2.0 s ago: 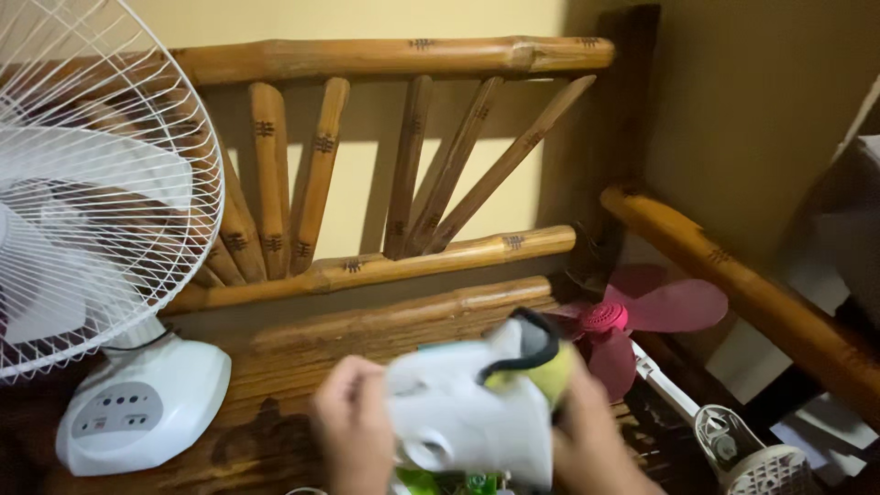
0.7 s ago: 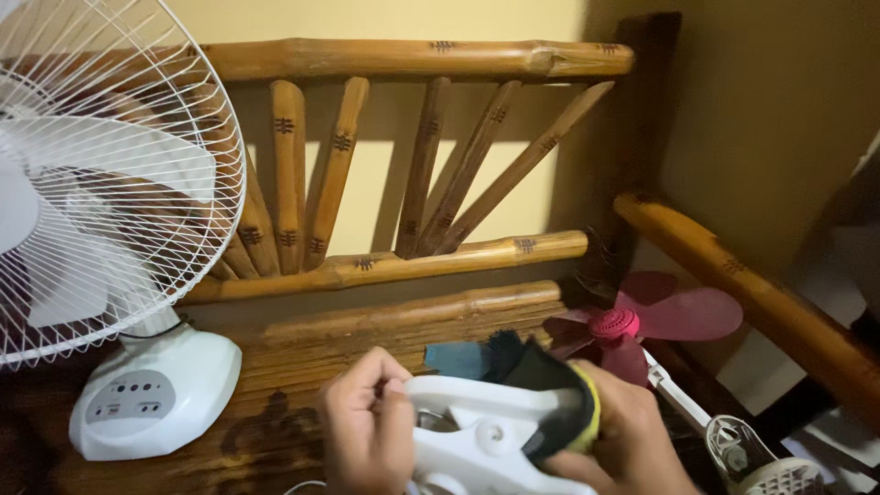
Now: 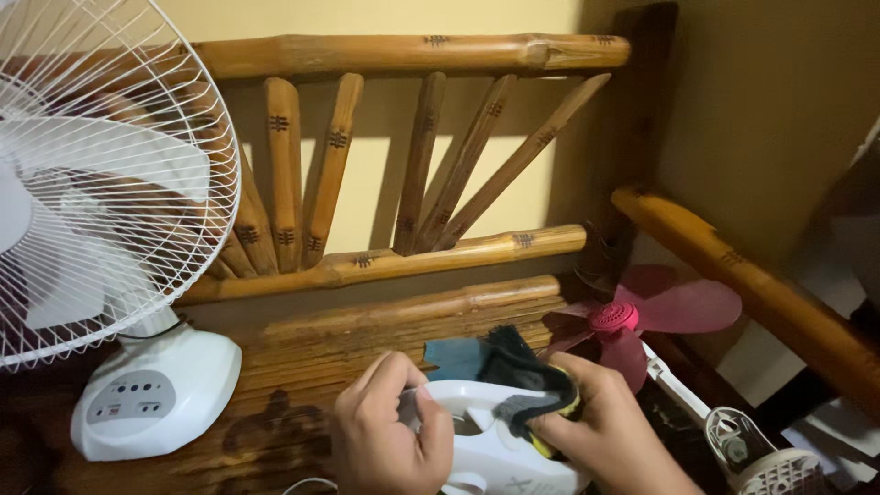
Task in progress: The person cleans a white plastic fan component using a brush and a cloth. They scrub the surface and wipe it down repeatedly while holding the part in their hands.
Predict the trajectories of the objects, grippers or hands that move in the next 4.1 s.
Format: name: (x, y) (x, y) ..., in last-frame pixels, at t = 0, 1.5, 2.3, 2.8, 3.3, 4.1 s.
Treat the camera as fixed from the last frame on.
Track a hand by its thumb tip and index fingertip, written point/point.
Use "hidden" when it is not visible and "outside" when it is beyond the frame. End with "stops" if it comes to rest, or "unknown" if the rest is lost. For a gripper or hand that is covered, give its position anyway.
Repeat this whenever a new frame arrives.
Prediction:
white plastic fan clamp: (484, 440) (414, 360) (462, 401) (423, 407) (421, 387) (385, 394)
yellow and gray cloth: (543, 406) (470, 391) (530, 418) (543, 389) (441, 438) (416, 427)
left hand: (419, 390)/(413, 396) (382, 385)/(423, 376) (394, 367)/(422, 372) (366, 394)/(401, 361) (383, 376)/(428, 362) (338, 377)/(377, 363)
right hand: (528, 423)/(524, 395) (487, 433)/(477, 400) (523, 393)/(515, 378) (617, 364)/(591, 361) (453, 466)/(434, 417) (429, 469)/(418, 414)

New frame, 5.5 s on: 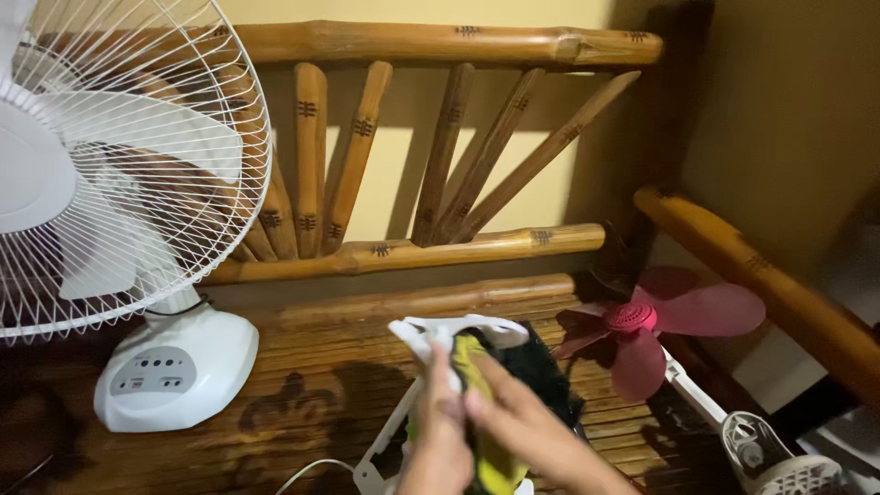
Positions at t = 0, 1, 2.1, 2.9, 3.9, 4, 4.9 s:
white plastic fan clamp: (443, 344) (403, 358) (447, 367) (419, 393) (447, 382) (436, 382) (429, 386)
yellow and gray cloth: (484, 406) (447, 391) (572, 394) (523, 429) (463, 418) (451, 426) hidden
left hand: (433, 343)/(457, 344) (386, 364)/(425, 349) (406, 379)/(424, 396) (319, 372)/(417, 347) (394, 376)/(443, 365) (378, 377)/(428, 362) (367, 367)/(403, 358)
right hand: (465, 405)/(465, 361) (438, 463)/(452, 372) (599, 349)/(590, 353) (539, 376)/(511, 382) (447, 464)/(453, 409) (446, 467)/(448, 425) (443, 467)/(425, 414)

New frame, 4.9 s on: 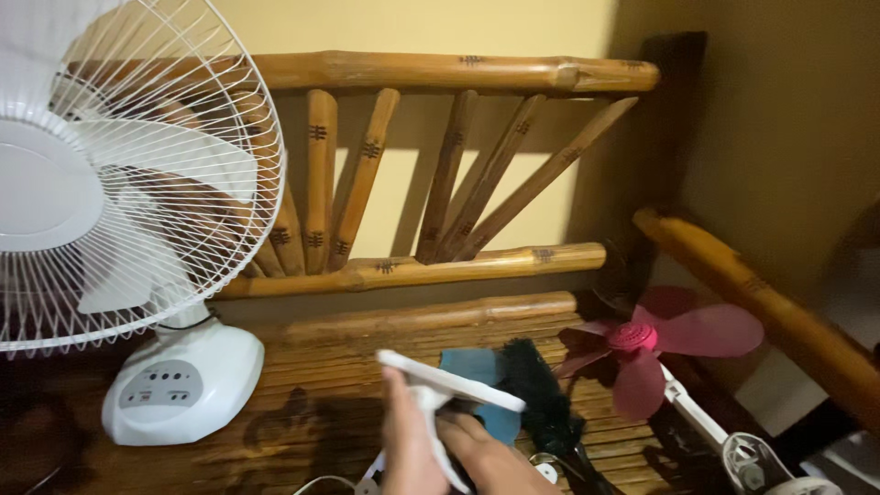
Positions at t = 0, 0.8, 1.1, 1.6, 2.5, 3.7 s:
white plastic fan clamp: (440, 395) (349, 375) (348, 380) (360, 364) (354, 358) (388, 317)
black bristle brush: (543, 406) (553, 367) (491, 405) (446, 410) (434, 413) (469, 382)
left hand: (381, 375)/(416, 367) (309, 387)/(346, 362) (310, 394)/(345, 375) (339, 377)/(376, 369) (331, 369)/(367, 364) (377, 331)/(389, 324)
right hand: (452, 474)/(436, 422) (608, 427)/(607, 400) (629, 452)/(602, 399) (532, 446)/(524, 408) (512, 465)/(522, 451) (544, 434)/(550, 454)

